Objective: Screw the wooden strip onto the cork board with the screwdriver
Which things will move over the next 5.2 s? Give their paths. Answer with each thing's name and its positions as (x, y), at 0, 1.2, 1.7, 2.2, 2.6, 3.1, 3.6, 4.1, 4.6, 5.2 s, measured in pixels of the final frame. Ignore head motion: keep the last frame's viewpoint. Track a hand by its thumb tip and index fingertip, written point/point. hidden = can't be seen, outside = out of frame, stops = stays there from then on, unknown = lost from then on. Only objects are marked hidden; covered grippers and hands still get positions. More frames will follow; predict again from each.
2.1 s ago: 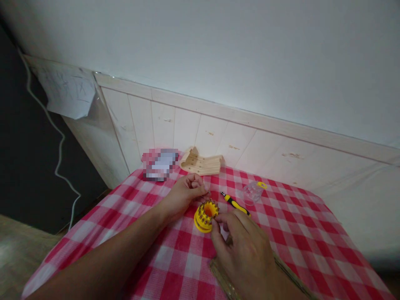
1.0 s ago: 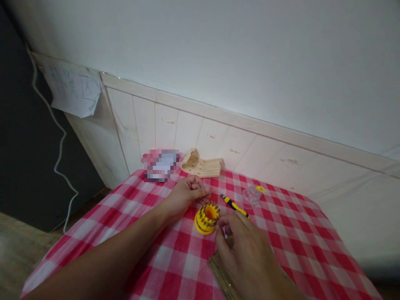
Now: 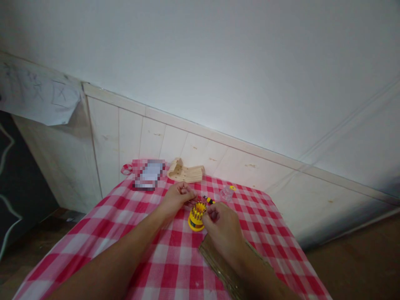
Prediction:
yellow screwdriver bit holder: (198, 217) (198, 217) (198, 217) (198, 217) (198, 217) (198, 217) (198, 217) (198, 217) (198, 217) (201, 203)
clear plastic cover with yellow tip: (227, 193) (227, 193) (227, 193) (227, 193) (227, 193) (227, 193) (227, 193) (227, 193) (227, 193) (253, 178)
small metal screwdriver bit: (206, 208) (200, 192) (200, 192) (200, 192) (195, 204) (187, 221) (183, 226) hidden hidden hidden
left hand: (199, 192)/(189, 193) (196, 191)/(189, 188) (197, 190)/(185, 188) (198, 188)/(183, 187) (190, 171)/(185, 176) (180, 194)/(181, 197) (176, 219)/(182, 223) (175, 217)/(181, 220) (188, 215)/(195, 196) (204, 215)/(203, 200)
right hand: (208, 215)/(205, 216) (202, 192)/(196, 185) (204, 191)/(198, 186) (204, 189)/(198, 182) (224, 190)/(214, 183) (199, 227)/(188, 225) (192, 228)/(184, 226) (225, 206)/(219, 204) (221, 197)/(218, 196) (232, 180)/(231, 173)

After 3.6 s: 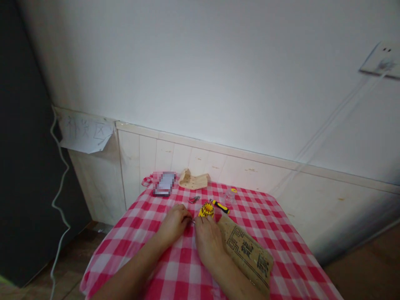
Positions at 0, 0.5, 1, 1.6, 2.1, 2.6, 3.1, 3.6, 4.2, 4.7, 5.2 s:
yellow screwdriver bit holder: (206, 212) (206, 212) (206, 212) (206, 204) (202, 200) (202, 198) (201, 200) (197, 201) (201, 204) (205, 201) (201, 200)
clear plastic cover with yellow tip: (231, 194) (231, 194) (231, 194) (235, 184) (215, 186) (213, 188) (211, 191) (207, 193) (210, 197) (214, 196) (212, 192)
left hand: (187, 218)/(192, 221) (187, 216)/(191, 219) (196, 213)/(201, 198) (209, 214)/(208, 202) (206, 207)/(205, 195) (208, 205)/(204, 193) (196, 187)/(200, 197) (194, 189)/(196, 196) (194, 193)/(197, 199) (212, 206)/(209, 207) (205, 206)/(200, 194)
right hand: (200, 224)/(194, 224) (226, 205)/(221, 204) (223, 199)/(221, 198) (230, 183)/(231, 178) (212, 184)/(213, 177) (211, 184)/(210, 180) (211, 181)/(210, 186) (207, 184)/(207, 191) (209, 189)/(208, 195) (214, 186)/(214, 193) (211, 183)/(211, 188)

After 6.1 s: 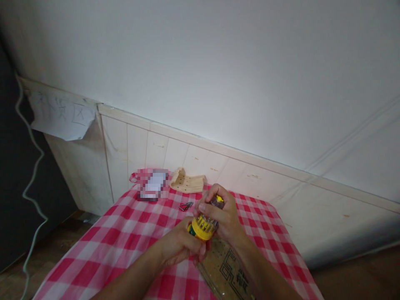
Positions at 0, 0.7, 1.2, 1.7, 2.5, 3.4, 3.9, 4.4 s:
yellow screwdriver bit holder: (201, 227) (197, 215) (200, 223) (197, 221) (198, 222) (199, 225) (200, 230) (198, 217)
left hand: (204, 249)/(210, 239) (195, 220)/(196, 205) (204, 246)/(206, 236) (203, 238)/(206, 223) (204, 240)/(207, 221) (201, 245)/(206, 232) (202, 253)/(206, 245) (196, 226)/(198, 212)
right hand: (198, 204)/(208, 201) (203, 188)/(210, 193) (202, 198)/(210, 199) (212, 212)/(205, 200) (222, 200)/(221, 204) (219, 219)/(213, 207) (216, 224)/(210, 207) (208, 204)/(209, 199)

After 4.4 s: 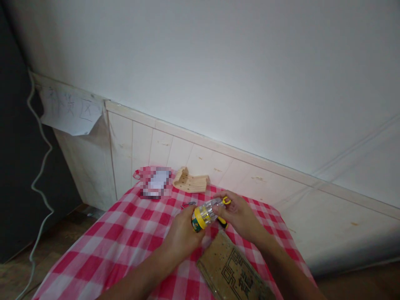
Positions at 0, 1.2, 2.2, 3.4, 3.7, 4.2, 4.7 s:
yellow screwdriver bit holder: (201, 217) (198, 219) (220, 188) stops
clear plastic cover with yellow tip: (215, 208) (213, 208) (224, 180) stops
yellow and black screwdriver: (221, 221) (221, 221) (221, 221) (226, 208) (226, 204) (225, 205) (222, 206)
left hand: (199, 227)/(202, 213) (204, 226)/(203, 211) (195, 212)/(197, 209) (193, 222)/(193, 227) (200, 183)/(198, 185) (206, 192)/(197, 186) (204, 194)/(197, 191)
right hand: (212, 206)/(213, 200) (206, 205)/(210, 207) (223, 178)/(229, 174) (222, 209)/(219, 210) (220, 205)/(215, 202) (219, 209)/(215, 205) (216, 212)/(212, 205)

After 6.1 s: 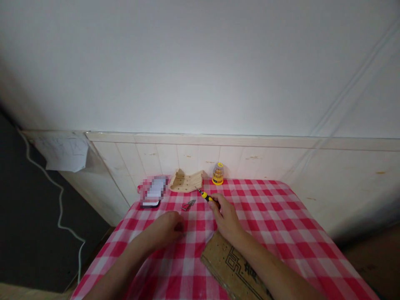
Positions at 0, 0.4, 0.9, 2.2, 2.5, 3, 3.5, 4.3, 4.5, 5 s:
yellow and black screwdriver: (209, 199) (210, 200) (207, 201) (205, 205) (207, 205) (221, 197) (222, 198) (224, 201) stops
brown printed cork board: (236, 269) (236, 269) (236, 269) (236, 269) (236, 269) (236, 269) (236, 269) (245, 276) stops
small metal screwdriver bit: (197, 189) (194, 195) (190, 200) (188, 203) (188, 203) (209, 195) stops
left hand: (177, 235)/(180, 237) (186, 200)/(183, 203) (186, 197)/(187, 200) (185, 200)/(177, 198) (185, 200)/(180, 198) (187, 204)/(189, 208) (197, 234)/(199, 230) (211, 259)/(206, 263) (211, 259)/(207, 262) (210, 261)/(210, 259)
right hand: (211, 200)/(207, 199) (212, 201)/(209, 198) (209, 202)/(205, 199) (206, 205)/(204, 202) (207, 204)/(205, 201) (224, 199)/(219, 193) (230, 204)/(226, 197) (255, 247)/(265, 255) (265, 256)/(272, 259) (276, 275)/(269, 268)

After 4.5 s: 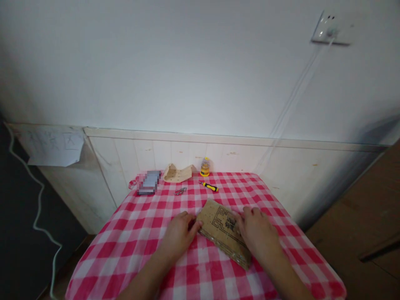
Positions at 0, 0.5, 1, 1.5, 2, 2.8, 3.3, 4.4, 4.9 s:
brown printed cork board: (225, 231) (225, 232) (209, 222) (206, 218) (205, 219) (205, 218) (205, 219) (203, 230) (202, 229)
left hand: (200, 221)/(197, 227) (199, 222)/(200, 223) (189, 209)/(185, 209) (186, 204)/(184, 208) (186, 204)/(183, 209) (186, 205)/(182, 209) (186, 206)/(181, 209) (182, 206)/(179, 214) (182, 206)/(179, 215)
right hand: (237, 213)/(243, 217) (244, 225)/(241, 224) (226, 213)/(224, 202) (223, 211)/(221, 206) (223, 211)/(221, 207) (221, 211)/(221, 208) (221, 212)/(221, 208) (220, 218)/(219, 214) (221, 218)/(219, 212)

